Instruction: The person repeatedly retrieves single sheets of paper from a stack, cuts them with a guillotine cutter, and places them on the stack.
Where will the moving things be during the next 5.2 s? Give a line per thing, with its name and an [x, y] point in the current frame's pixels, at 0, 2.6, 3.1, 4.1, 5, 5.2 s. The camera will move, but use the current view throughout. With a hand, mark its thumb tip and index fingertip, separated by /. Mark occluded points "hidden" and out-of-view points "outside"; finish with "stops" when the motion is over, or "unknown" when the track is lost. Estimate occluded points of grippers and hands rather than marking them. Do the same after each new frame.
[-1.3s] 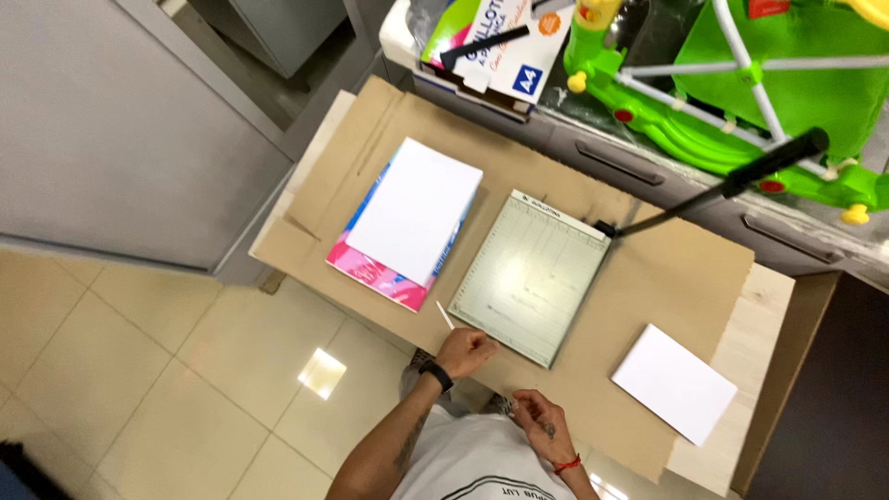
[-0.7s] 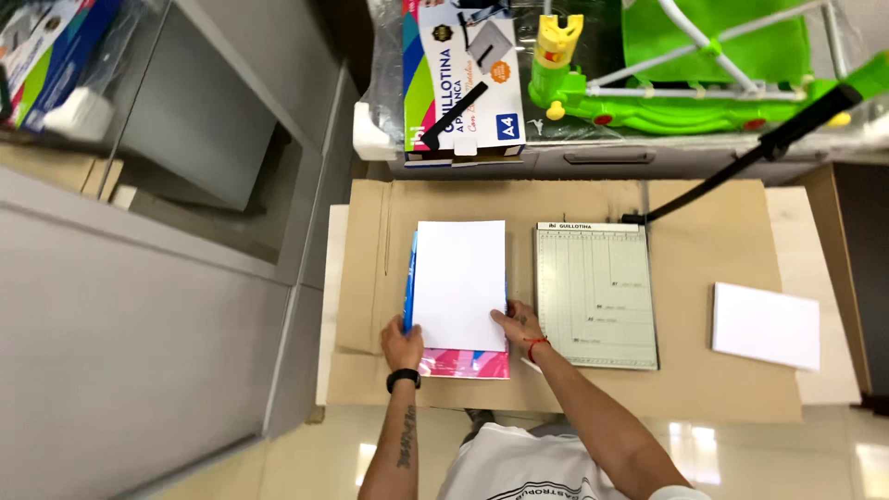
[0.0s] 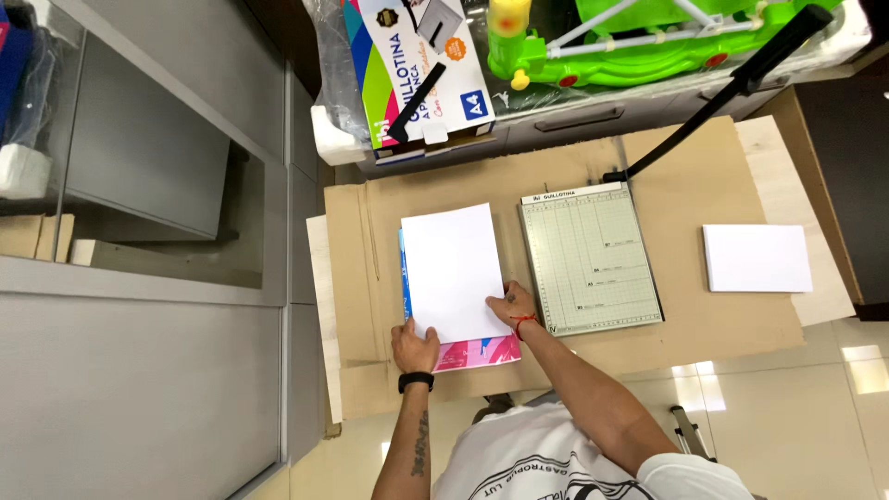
stack of half-size white paper: [756, 258] [756, 258] [756, 258] [732, 262] [770, 270] [776, 266]
right hand: [484, 300]/[498, 292] [745, 121]/[769, 76] [636, 326]/[636, 309] [782, 278]/[791, 273] [817, 274]/[828, 270] [795, 282]/[797, 278]

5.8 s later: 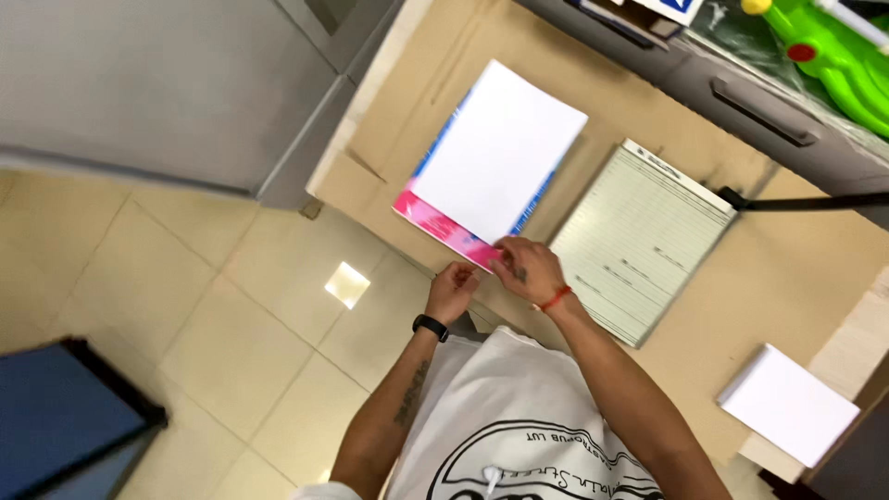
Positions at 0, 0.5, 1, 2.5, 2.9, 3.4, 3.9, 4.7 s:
white paper sheet: [500, 150] [498, 150] [497, 151] [487, 149] [602, 230] [696, 324] [723, 302] [725, 284]
left hand: [478, 274]/[476, 265] [424, 223]/[424, 215] [424, 214]/[420, 195] [415, 193]/[413, 169] [503, 192]/[498, 126] [605, 264]/[629, 216] [632, 251]/[650, 248] [644, 224]/[647, 231]
right hand: [492, 262]/[494, 246] [459, 228]/[464, 204] [458, 225]/[464, 196] [485, 200]/[477, 175] [662, 321]/[647, 287] [770, 381]/[773, 371] [792, 339]/[796, 332] [782, 327]/[786, 320]

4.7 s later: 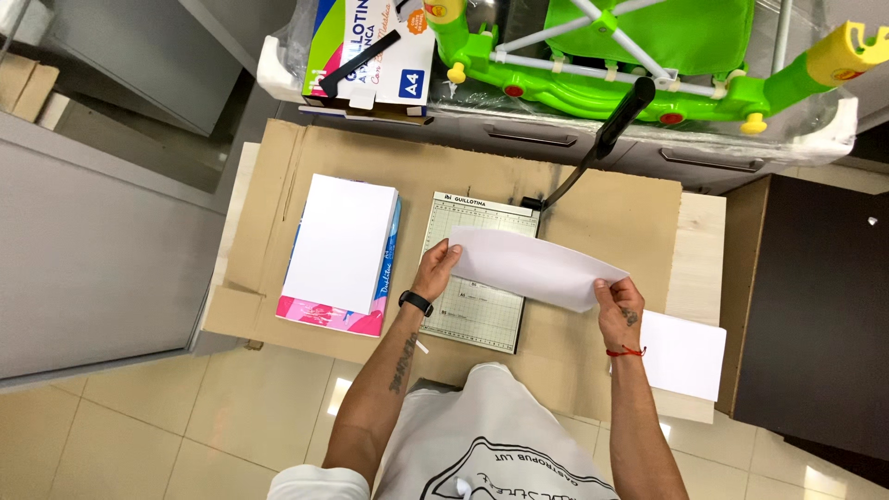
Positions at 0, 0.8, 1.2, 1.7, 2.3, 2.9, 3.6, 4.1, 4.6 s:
white paper sheet: [536, 267] [514, 279] [472, 267] [484, 266] [507, 307] [539, 285] [542, 275] stops
left hand: [456, 245]/[466, 249] [450, 271]/[452, 270] [415, 272]/[421, 262] [421, 274]/[430, 264] [454, 282]/[450, 268] [497, 264]/[507, 241] [497, 257]/[502, 235] stops
right hand: [600, 283]/[601, 275] [573, 306]/[575, 301] [533, 292]/[532, 280] [514, 294]/[515, 283] [564, 315]/[566, 315] [594, 293]/[599, 300] [591, 280]/[594, 286] stops

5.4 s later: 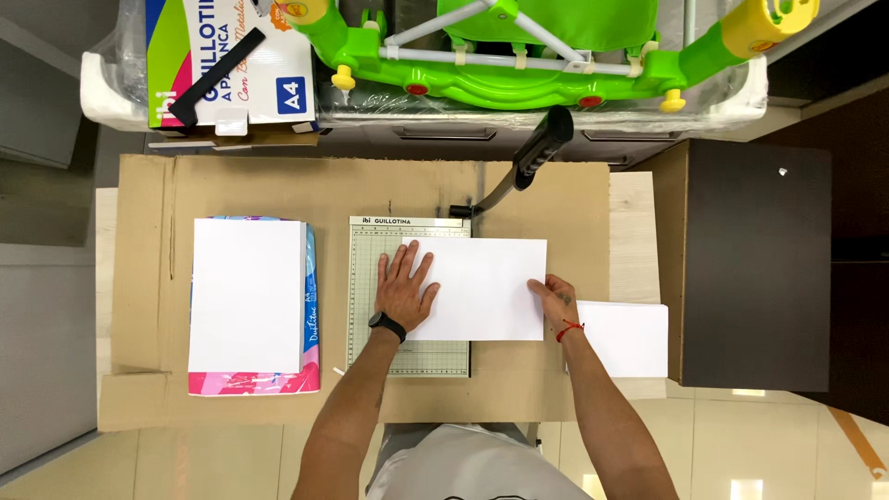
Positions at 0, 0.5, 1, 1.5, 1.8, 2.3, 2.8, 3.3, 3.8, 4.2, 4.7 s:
guillotine paper cutter with black lever: [408, 296] [408, 296] [408, 296] [408, 296] [423, 297] [424, 284] [419, 287] [418, 287] [416, 297] stops
white paper sheet: [472, 289] [473, 289] [474, 289] [484, 293] [487, 293] [480, 278] [484, 281] [478, 278] [465, 290] [467, 298] [516, 297]
left hand: [440, 281]/[433, 252] [440, 282]/[434, 253] [449, 287]/[440, 254] [465, 291]/[457, 254] [466, 286]/[458, 249] [462, 288]/[466, 255] [470, 303]/[470, 262] [468, 305]/[469, 262] [469, 313]/[468, 268] [475, 320]/[471, 280] [520, 292]/[529, 255]
right hand: [529, 283]/[531, 288] [529, 282]/[531, 287] [532, 282]/[535, 285] [534, 202]/[591, 137] [516, 214]/[538, 216] [474, 416]/[493, 384] [469, 410]/[469, 410] [522, 386]/[486, 400] [491, 279]/[502, 297] [487, 343]/[484, 346] [546, 362]/[544, 360]

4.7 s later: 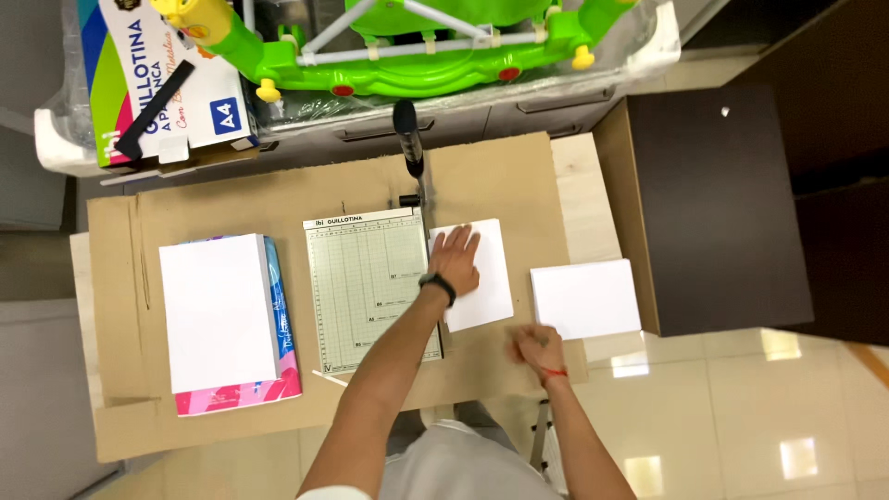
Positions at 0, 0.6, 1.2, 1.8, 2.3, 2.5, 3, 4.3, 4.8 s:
white paper sheet: [472, 275] [502, 375] [454, 347] [387, 304] [385, 310] [385, 308] [468, 308] [489, 277] [489, 277]
left hand: [475, 269]/[479, 232] [494, 363]/[494, 319] [418, 363]/[420, 312] [340, 329]/[348, 317] [340, 332]/[348, 316] [341, 326]/[351, 318] [364, 326]/[362, 300] [344, 426]/[348, 416] [235, 460]/[243, 442]
right hand: [511, 334]/[511, 333] [505, 412]/[509, 417] [493, 380]/[492, 390] [410, 329]/[410, 313] [418, 333]/[415, 321] [424, 332]/[422, 331] [477, 359]/[476, 353] [340, 391]/[349, 394] [230, 381]/[231, 366]

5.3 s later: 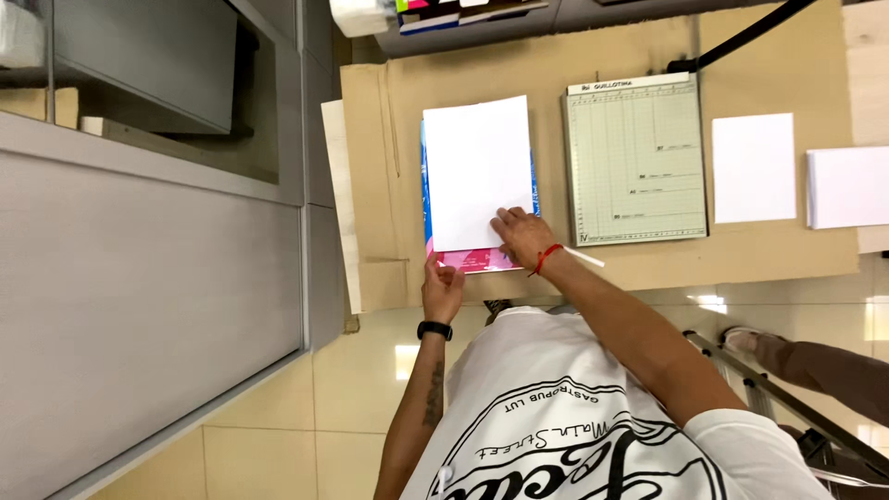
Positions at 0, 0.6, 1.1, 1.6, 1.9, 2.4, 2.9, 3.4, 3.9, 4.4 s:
white paper sheet: [478, 172] [478, 173] [477, 174] [479, 175] [474, 173] [519, 209] [683, 198] [682, 165] [676, 175] [680, 154]
left hand: [463, 273]/[439, 254] [461, 272]/[423, 250] [465, 273]/[429, 252] [462, 279]/[438, 262] [456, 272]/[457, 263] [487, 220]/[449, 184] [615, 189]/[613, 182] [624, 180]/[624, 172] [628, 190]/[627, 169] [639, 171]/[643, 155]
right hand: [503, 248]/[493, 225] [496, 247]/[486, 221] [498, 247]/[483, 215] [495, 247]/[485, 217] [491, 243]/[485, 228] [636, 240]/[595, 225] [783, 208]/[787, 193] [753, 167]/[753, 150] [727, 179]/[727, 161] [710, 179]/[710, 168]

